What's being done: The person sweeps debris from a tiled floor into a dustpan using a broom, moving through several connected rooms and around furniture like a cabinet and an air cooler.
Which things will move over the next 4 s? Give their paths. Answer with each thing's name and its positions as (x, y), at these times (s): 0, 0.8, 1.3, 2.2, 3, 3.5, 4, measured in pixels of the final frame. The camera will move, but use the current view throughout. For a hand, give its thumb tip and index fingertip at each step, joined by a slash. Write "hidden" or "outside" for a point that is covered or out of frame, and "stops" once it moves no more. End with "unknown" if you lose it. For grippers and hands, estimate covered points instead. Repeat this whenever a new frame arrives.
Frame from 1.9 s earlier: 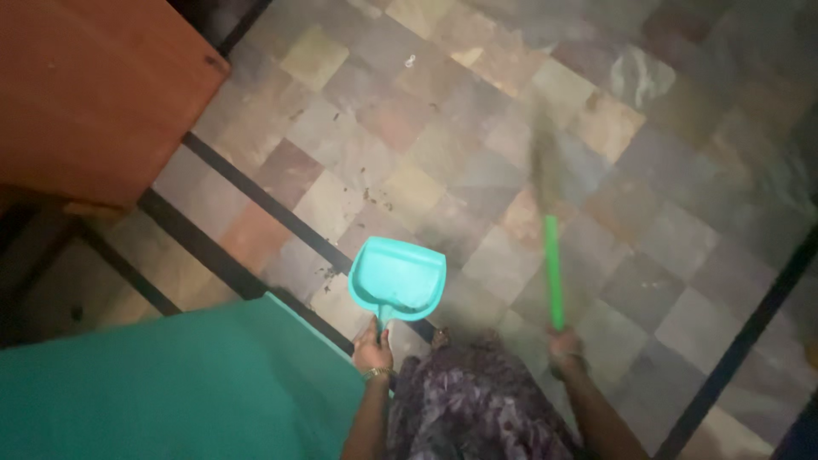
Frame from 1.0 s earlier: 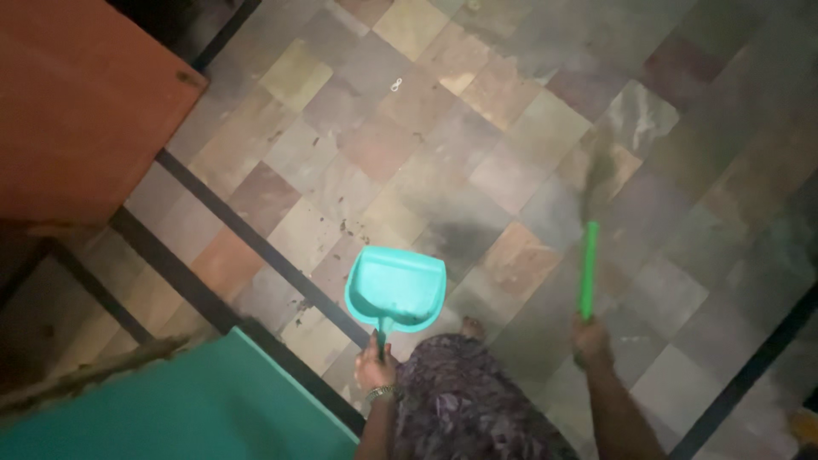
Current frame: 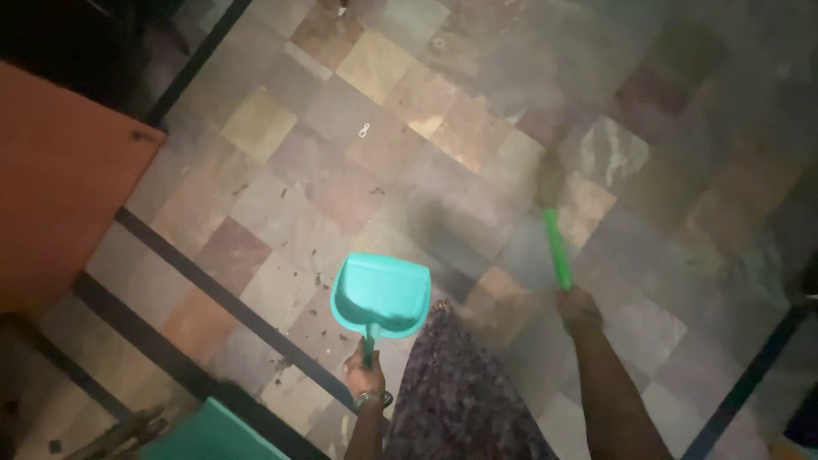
turquoise plastic dustpan: (380, 298) (384, 247) (424, 226) (417, 211) (408, 172) (387, 173) (422, 226)
grass broom with green handle: (551, 217) (640, 117) (481, 175) (482, 129) (448, 28) (381, 95) (394, 152)
left hand: (377, 352)/(362, 335) (383, 296)/(369, 281) (435, 275)/(415, 262) (436, 258)/(416, 249) (426, 211)/(407, 206) (414, 208)/(394, 207) (462, 251)/(444, 257)
right hand: (560, 290)/(566, 297) (637, 192)/(643, 198) (547, 230)/(548, 217) (544, 178)/(547, 166) (493, 87)/(500, 75) (477, 129)/(468, 113) (467, 175)/(467, 168)

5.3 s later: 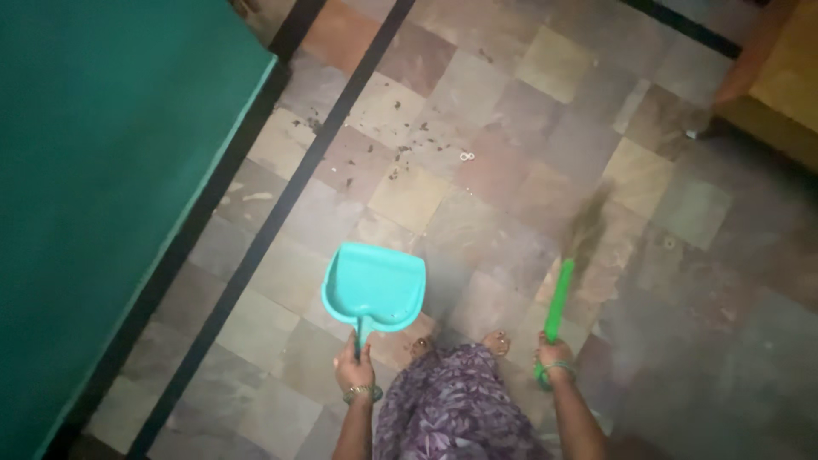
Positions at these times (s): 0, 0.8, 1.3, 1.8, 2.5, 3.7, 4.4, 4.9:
turquoise plastic dustpan: (373, 289) (345, 290) (342, 285) (333, 296) (333, 286) (470, 220) (547, 155) (582, 138)
grass broom with green handle: (567, 266) (488, 240) (476, 257) (506, 224) (443, 273) (753, 249) (759, 216) (791, 181)
left hand: (368, 343)/(353, 327) (343, 347)/(328, 333) (341, 343)/(326, 327) (336, 351)/(320, 339) (336, 342)/(318, 328) (464, 269)/(453, 254) (532, 196)/(524, 178) (565, 174)/(560, 156)
right hand: (538, 325)/(535, 340) (462, 286)/(461, 306) (441, 322)/(432, 337) (488, 349)/(487, 355) (443, 379)/(433, 398) (708, 285)/(688, 302) (699, 285)/(689, 298) (751, 230)/(751, 246)

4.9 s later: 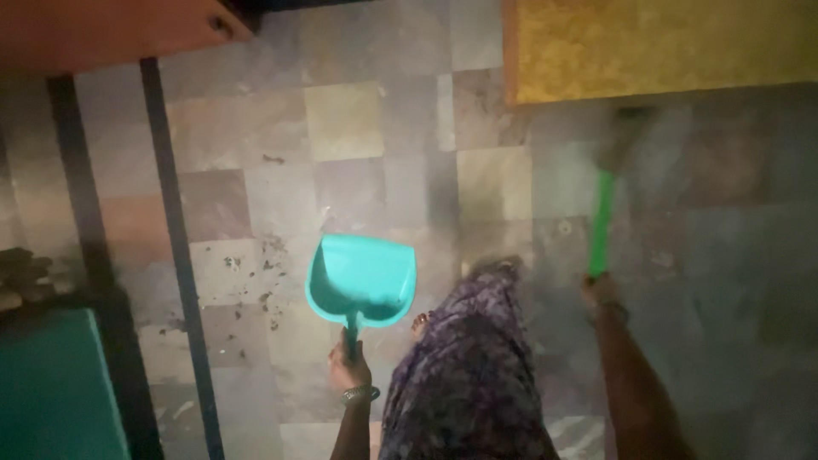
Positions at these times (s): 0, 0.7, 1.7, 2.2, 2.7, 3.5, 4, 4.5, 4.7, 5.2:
turquoise plastic dustpan: (362, 282) (444, 206) (434, 223) (375, 239) (335, 277) (326, 204) (313, 193) (302, 221) (295, 241) (283, 283)
grass broom with green handle: (606, 181) (662, 112) (548, 184) (491, 195) (453, 138) outside outside (358, 55) (370, 9) (327, 117)
left hand: (360, 345)/(344, 329) (442, 251)/(432, 238) (435, 278)/(419, 262) (392, 300)/(372, 290) (360, 336)/(339, 329) (360, 255)/(334, 248) (350, 246)/(325, 241) (343, 268)/(318, 266) (337, 286)/(312, 286) (327, 329)/(303, 329)
right hand: (585, 270)/(598, 278) (640, 164)/(651, 174) (583, 271)/(595, 264) (520, 309)/(531, 304) (470, 261)/(471, 263) (442, 46)/(448, 73) (488, 24)/(498, 11) (464, 146)/(469, 128) (429, 96)/(445, 100) (432, 197)/(432, 183)

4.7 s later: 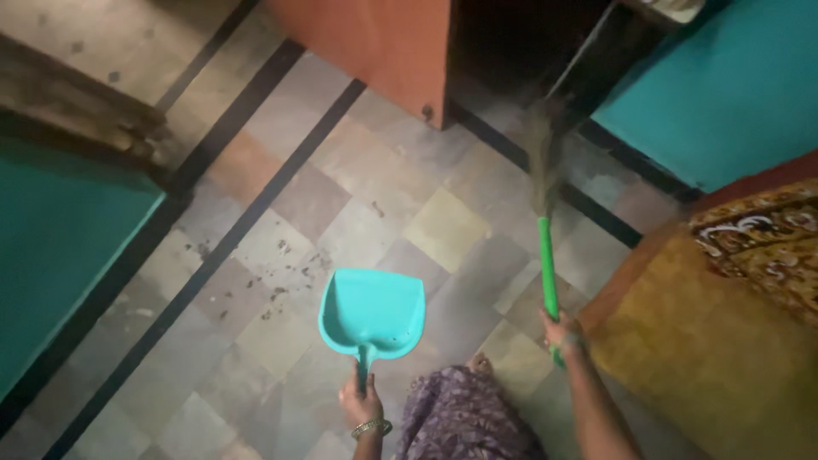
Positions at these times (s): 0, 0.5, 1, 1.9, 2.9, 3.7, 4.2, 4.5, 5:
turquoise plastic dustpan: (371, 316) (336, 333) (305, 362) (273, 403) (248, 428) (302, 396) (313, 397) (328, 426) outside
grass broom with green handle: (543, 225) (462, 261) (395, 304) (394, 320) (335, 383) (349, 197) (348, 175) (375, 238) (358, 389)
left hand: (371, 373)/(356, 357) (336, 394)/(319, 378) (313, 422)/(298, 409) outside/(268, 453) outside (331, 450)/(309, 446) (351, 445)/(329, 446) outside outside
right hand: (535, 307)/(542, 315) (485, 376)/(491, 362) (415, 379)/(421, 393) (409, 414)/(409, 429) (357, 430)/(359, 454) (385, 245)/(395, 265) (387, 216)/(394, 229) (380, 246)/(386, 254) (469, 382)/(470, 367)

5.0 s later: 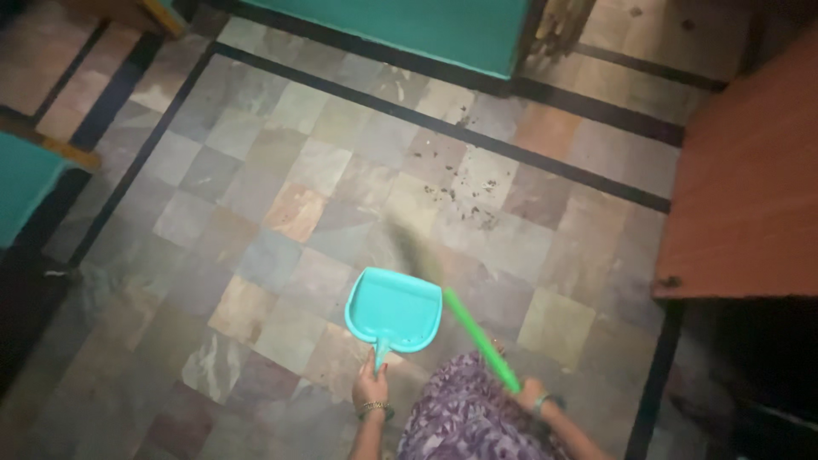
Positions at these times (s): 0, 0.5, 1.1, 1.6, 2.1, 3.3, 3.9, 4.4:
turquoise plastic dustpan: (392, 312) (396, 310) (395, 296) (388, 301) (367, 291) (313, 259) (287, 234) (285, 214)
grass broom with green handle: (451, 296) (561, 277) (486, 260) (544, 211) (435, 247) (383, 176) (319, 188) (395, 104)
left hand: (385, 363)/(372, 345) (396, 357)/(380, 342) (401, 340)/(383, 330) (398, 347)/(379, 335) (379, 336)/(359, 327) (325, 304)/(307, 296) (304, 271)/(290, 267) (304, 247)/(287, 244)
right hand: (497, 392)/(503, 388) (606, 333)/(611, 343) (542, 342)/(554, 333) (569, 270)/(582, 273) (485, 309)/(490, 290) (408, 202)/(412, 211) (372, 232)/(380, 226) (409, 132)/(411, 140)

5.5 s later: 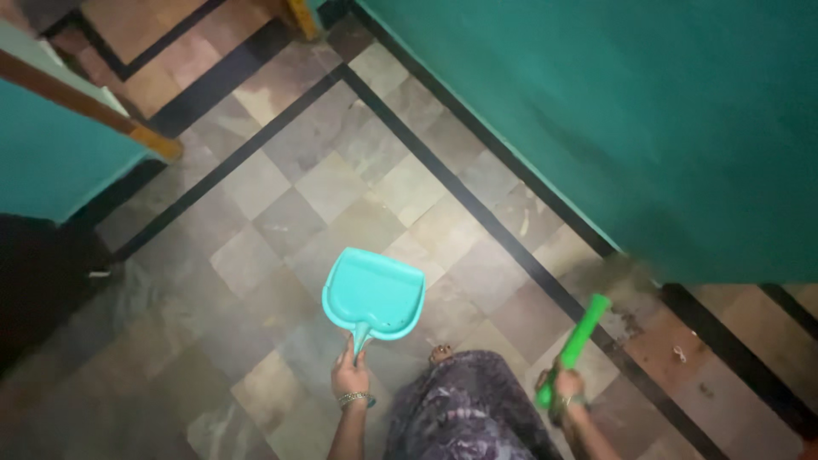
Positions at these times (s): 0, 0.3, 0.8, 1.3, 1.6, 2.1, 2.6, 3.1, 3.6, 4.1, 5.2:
turquoise plastic dustpan: (373, 295) (370, 285) (364, 299) (423, 293) (449, 316) (467, 369) (457, 383) (433, 397) (376, 452) outside outside
grass broom with green handle: (598, 304) (452, 200) (514, 229) (576, 303) (633, 361) (541, 364) (679, 412) (525, 415) (512, 434) outside outside
left hand: (362, 352)/(351, 332) (359, 342)/(349, 323) (352, 350)/(342, 331) (400, 345)/(393, 323) (423, 370)/(415, 349) (447, 424)/(439, 402) (433, 443)/(425, 419) outside/(400, 436) outside outside outside
right hand: (556, 353)/(551, 362) (468, 289)/(468, 293) (516, 271)/(513, 274) (550, 378)/(556, 376) (621, 400)/(613, 409) (545, 435)/(540, 447) (653, 455)/outside outside outside outside outside

